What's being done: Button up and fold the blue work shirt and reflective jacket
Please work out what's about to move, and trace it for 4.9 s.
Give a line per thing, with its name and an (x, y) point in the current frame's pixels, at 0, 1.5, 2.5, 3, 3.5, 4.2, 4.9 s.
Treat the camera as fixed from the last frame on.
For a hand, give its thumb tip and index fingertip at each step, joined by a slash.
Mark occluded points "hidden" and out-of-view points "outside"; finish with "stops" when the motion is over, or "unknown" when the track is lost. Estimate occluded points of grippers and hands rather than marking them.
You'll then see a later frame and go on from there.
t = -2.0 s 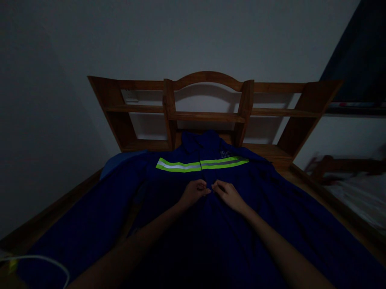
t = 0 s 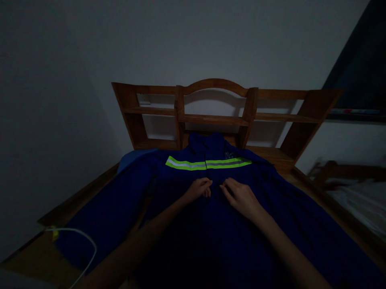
left hand: (213, 182)/(212, 188) (218, 225)/(222, 226) (219, 229)/(221, 226) (219, 229)/(222, 226) (220, 225)/(222, 228) (220, 227)/(218, 225) (218, 226)/(217, 221)
right hand: (223, 189)/(223, 192) (230, 230)/(228, 225) (229, 230)/(226, 228) (229, 229)/(225, 225) (228, 230)/(225, 226) (227, 232)/(225, 229) (227, 232)/(225, 226)

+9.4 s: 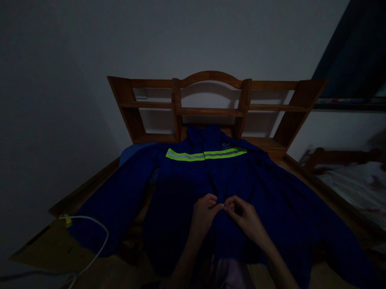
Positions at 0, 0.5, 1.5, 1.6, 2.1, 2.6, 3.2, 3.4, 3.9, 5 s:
left hand: (222, 205)/(219, 203) (219, 205)/(218, 203) (217, 201)/(216, 203) (217, 201)/(216, 203) (216, 201)/(212, 198) (216, 203)/(213, 198) (215, 202)/(212, 198) (216, 203)/(212, 197) (216, 200)/(211, 196) (214, 199)/(209, 196)
right hand: (226, 207)/(226, 206) (227, 208)/(226, 209) (223, 204)/(220, 202) (223, 204)/(219, 199) (223, 205)/(218, 204) (224, 205)/(218, 200) (226, 205)/(216, 199) (225, 204)/(216, 199) (223, 201)/(219, 202) (220, 199)/(216, 194)

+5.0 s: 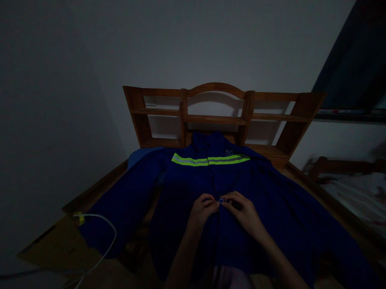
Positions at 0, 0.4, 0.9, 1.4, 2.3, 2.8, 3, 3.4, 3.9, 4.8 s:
left hand: (219, 203)/(214, 200) (222, 205)/(215, 201) (174, 192)/(168, 185) (162, 178)/(160, 178) (208, 201)/(209, 193) (216, 203)/(220, 204) (215, 208)/(219, 199) (214, 204)/(214, 197) (216, 202)/(214, 203) (223, 201)/(225, 200)
right hand: (225, 203)/(222, 198) (227, 204)/(223, 200) (274, 188)/(284, 177) unknown

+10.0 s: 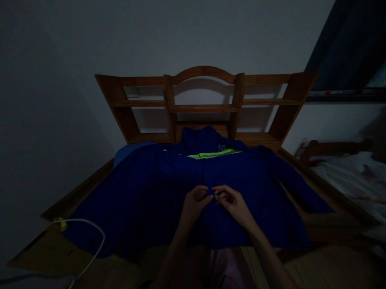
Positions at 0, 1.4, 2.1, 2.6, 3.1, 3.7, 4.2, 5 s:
blue jacket with reflective stripe: (206, 181) (205, 180) (204, 187) stops
left hand: (213, 197)/(209, 191) (208, 193)/(208, 187) (205, 224)/(208, 214) (216, 230)/(218, 228) (211, 231)/(212, 232) (210, 232)/(210, 228) (206, 232)/(210, 228) (208, 230)/(207, 230)
right hand: (218, 197)/(214, 190) (221, 192)/(218, 186) (221, 224)/(221, 217) (235, 222)/(240, 223) (218, 232)/(221, 231) (221, 238)/(214, 233) (224, 237)/(217, 233) (215, 235)/(214, 236)

